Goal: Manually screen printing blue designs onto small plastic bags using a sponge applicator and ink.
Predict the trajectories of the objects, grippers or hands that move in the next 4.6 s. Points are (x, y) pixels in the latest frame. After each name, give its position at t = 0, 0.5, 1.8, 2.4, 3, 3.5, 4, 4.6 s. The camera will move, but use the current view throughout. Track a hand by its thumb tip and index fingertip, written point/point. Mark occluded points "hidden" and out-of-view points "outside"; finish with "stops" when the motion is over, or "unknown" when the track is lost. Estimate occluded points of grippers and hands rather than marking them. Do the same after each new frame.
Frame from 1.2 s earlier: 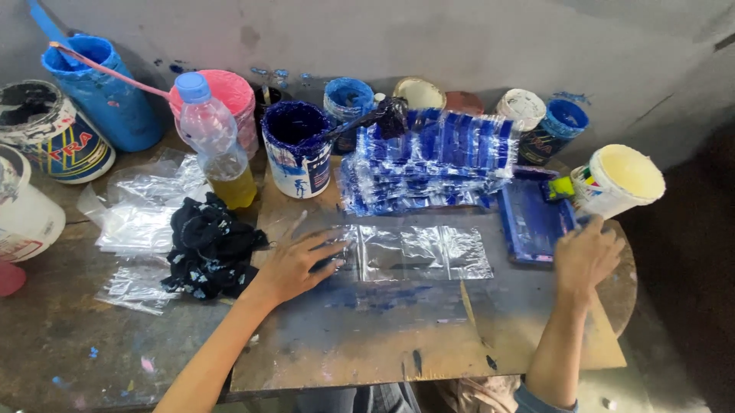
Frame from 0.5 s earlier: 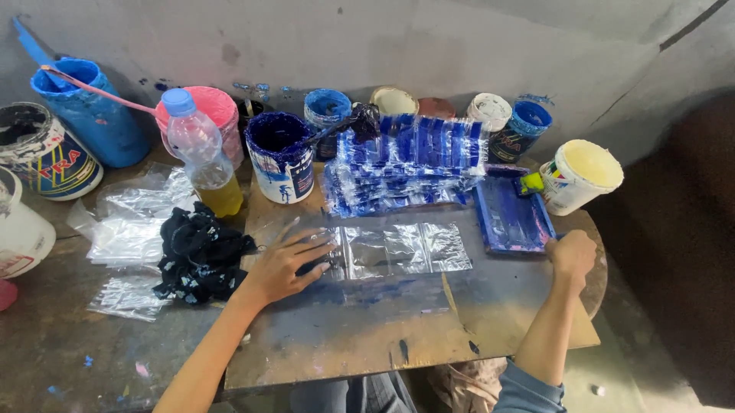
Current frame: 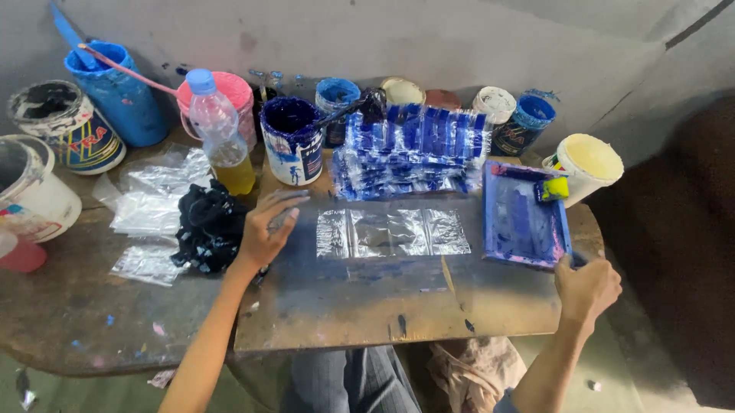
blue screen printing frame: (525, 216) (353, 251) (333, 251) (330, 256) (330, 249) stops
yellow sponge applicator: (555, 188) (555, 188) (555, 188) (555, 188) (365, 205) (344, 192) (338, 200) (337, 230)
left hand: (300, 209)/(310, 201) (279, 272)/(283, 252) (305, 305)/(297, 273) (295, 283)/(291, 260) (311, 210)/(310, 189) (300, 204)/(307, 189) (303, 206)/(305, 187) (304, 210)/(308, 189)
right hand: (563, 257)/(575, 268) (403, 279)/(411, 275) (387, 247)/(389, 228) (385, 242)/(389, 219) (376, 208)/(376, 193) (345, 194)/(342, 183) (342, 205)/(337, 201) (342, 232)/(332, 227)

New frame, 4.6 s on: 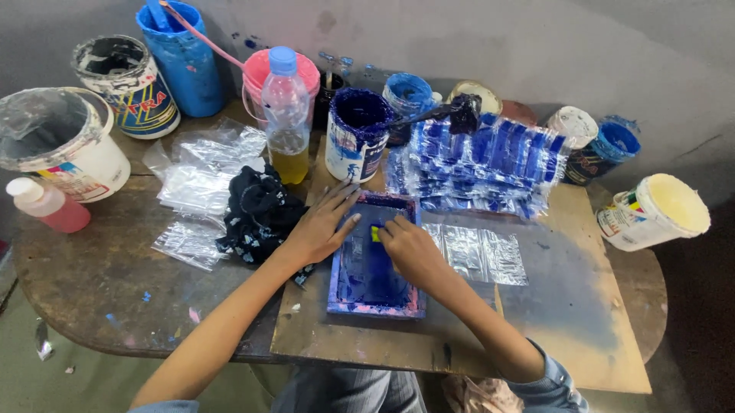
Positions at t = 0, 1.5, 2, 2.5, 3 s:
yellow sponge applicator: (378, 234) (386, 209) (390, 251) (384, 240) (375, 208)
right hand: (391, 241)/(381, 235) (400, 217)/(390, 211) (403, 263)/(393, 254) (393, 249)/(387, 241) (388, 213)/(379, 204)

